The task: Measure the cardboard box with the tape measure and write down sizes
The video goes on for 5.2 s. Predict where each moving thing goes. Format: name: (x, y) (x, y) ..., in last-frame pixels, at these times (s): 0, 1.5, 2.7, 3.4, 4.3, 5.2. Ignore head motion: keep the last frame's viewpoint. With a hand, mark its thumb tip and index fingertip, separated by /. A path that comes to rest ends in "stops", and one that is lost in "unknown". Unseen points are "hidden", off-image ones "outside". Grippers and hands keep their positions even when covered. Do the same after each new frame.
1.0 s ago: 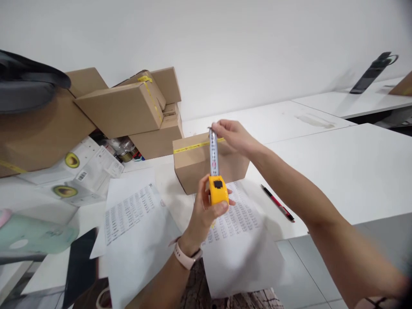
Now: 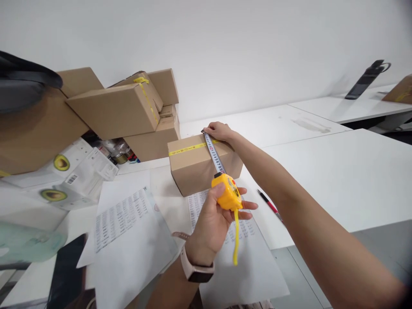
yellow tape measure: (227, 192) (258, 236) (230, 244) (228, 244) outside (182, 221)
small cardboard box with yellow tape stripe: (203, 162) (203, 162) (203, 162) (203, 162) (204, 178) (212, 172)
left hand: (227, 180)/(233, 182) (277, 247)/(250, 217) (243, 264)/(226, 222) (240, 263)/(224, 221) outside/(218, 272) (191, 233)/(170, 203)
right hand: (205, 129)/(208, 135) (218, 136)/(216, 134) (220, 143)/(220, 147) (212, 143)/(215, 148) (245, 160)/(223, 161) (264, 207)/(267, 198)

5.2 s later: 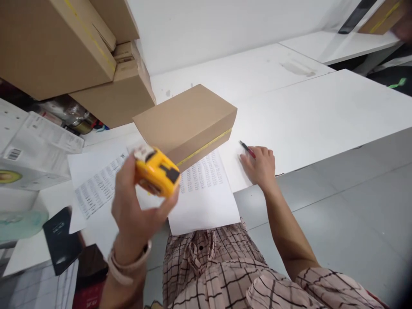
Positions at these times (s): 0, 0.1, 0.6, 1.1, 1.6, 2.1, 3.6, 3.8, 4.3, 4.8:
yellow tape measure: (156, 172) (159, 136) (174, 125) (174, 122) (172, 123) (172, 109) (179, 92) stops
red and black pen: (248, 150) (247, 150) (249, 148) (239, 204) (239, 198) (264, 184) (229, 132) (232, 123) (263, 133) (210, 155)
white paper sheet with columns of numbers: (200, 191) (200, 191) (200, 191) (197, 188) (197, 190) (214, 183) (219, 161) stops
left hand: (173, 184)/(132, 151) (172, 153)/(148, 108) (188, 149)/(183, 113) (186, 144)/(182, 111) (182, 144)/(179, 111) (180, 132)/(179, 99) (220, 197)/(219, 179) (218, 189)/(220, 177) (217, 190)/(220, 180) (207, 193)/(209, 180)
right hand: (245, 154)/(247, 147) (245, 155)/(246, 148) (253, 152)/(249, 151) (224, 206)/(235, 212) (225, 195)/(231, 202) (246, 185)/(250, 191) (222, 133)/(216, 135) (237, 109)/(225, 125) (252, 122)/(249, 131) (189, 158)/(196, 160)

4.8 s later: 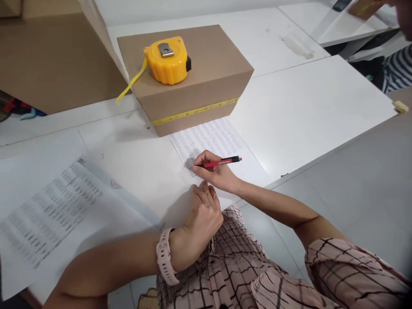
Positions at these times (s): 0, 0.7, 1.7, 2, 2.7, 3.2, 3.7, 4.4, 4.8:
red and black pen: (218, 162) (219, 173) (216, 175) (216, 174) (219, 172) (217, 173) (217, 174) (218, 172) (219, 170)
left hand: (212, 205)/(212, 188) (205, 206)/(206, 200) (205, 208)/(202, 212) (207, 208)/(203, 208) (206, 207)/(205, 201) (206, 207)/(205, 203) (206, 206)/(205, 201) (208, 206)/(209, 197) (206, 206)/(210, 193)
right hand: (191, 168)/(198, 168) (196, 175)/(206, 179) (196, 177)/(205, 180) (196, 177)/(206, 180) (198, 175)/(207, 178) stops

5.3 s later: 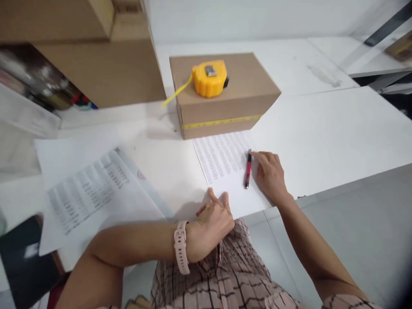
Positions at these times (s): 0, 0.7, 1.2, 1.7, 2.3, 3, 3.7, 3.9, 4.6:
yellow tape measure: (210, 78) (207, 77) (265, 116) (171, 62) (147, 74) (145, 71) (229, 135) (224, 133) (207, 135)
small cardboard box with yellow tape stripe: (222, 94) (222, 94) (222, 94) (222, 94) (222, 94) (222, 94) (222, 94) (222, 94) (231, 93)
left hand: (217, 213)/(226, 202) (229, 95)/(219, 48) (314, 125)/(276, 106) (189, 43)/(181, 52) (153, 51)/(152, 61) (158, 61)/(152, 59) (262, 103)/(256, 121) (261, 99)/(257, 120) (235, 139)/(210, 118)
right hand: (263, 163)/(250, 154) (258, 160)/(249, 155) (328, 114)/(294, 116) (316, 26)/(314, 49) (256, 66)/(252, 79) (282, 30)/(283, 52) (222, 44)/(215, 45) (220, 53)/(213, 52) (284, 23)/(268, 33)

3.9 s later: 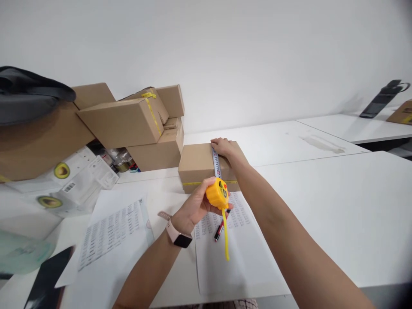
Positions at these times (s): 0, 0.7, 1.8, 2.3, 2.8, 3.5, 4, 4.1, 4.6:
yellow tape measure: (218, 194) (195, 194) (174, 187) (239, 255) (249, 259) (253, 273) (162, 261) (169, 236) (169, 205)
small cardboard box with yellow tape stripe: (205, 168) (215, 168) (224, 173) (221, 172) (218, 173) (218, 173) (223, 183) (220, 175) (214, 174)
left hand: (219, 177)/(225, 188) (204, 200)/(195, 185) (181, 188)/(179, 175) (254, 263)/(239, 235) (263, 262)/(252, 251) (268, 288)/(254, 263) (154, 284)/(166, 236) (166, 259)/(168, 222) (170, 216)/(167, 194)
right hand: (214, 144)/(211, 143) (244, 134)/(239, 136) (245, 165)/(239, 138) (242, 140)/(229, 147) (232, 139)/(233, 149) (230, 141)/(235, 147) (239, 148)/(244, 146) (240, 151)/(249, 143) (251, 165)/(263, 150)

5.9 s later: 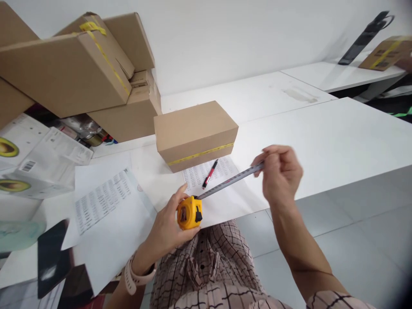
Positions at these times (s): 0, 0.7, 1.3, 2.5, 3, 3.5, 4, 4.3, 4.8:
yellow tape measure: (189, 212) (176, 122) (181, 126) stops
red and black pen: (210, 174) (210, 174) (224, 179) (209, 176) (209, 182) stops
left hand: (195, 224)/(188, 186) (183, 134)/(177, 112) (186, 137)/(182, 120) (192, 194)/(194, 183) stops
right hand: (263, 156)/(258, 155) (206, 173)/(204, 170) (224, 180)/(221, 178) (194, 181)/(201, 187) stops

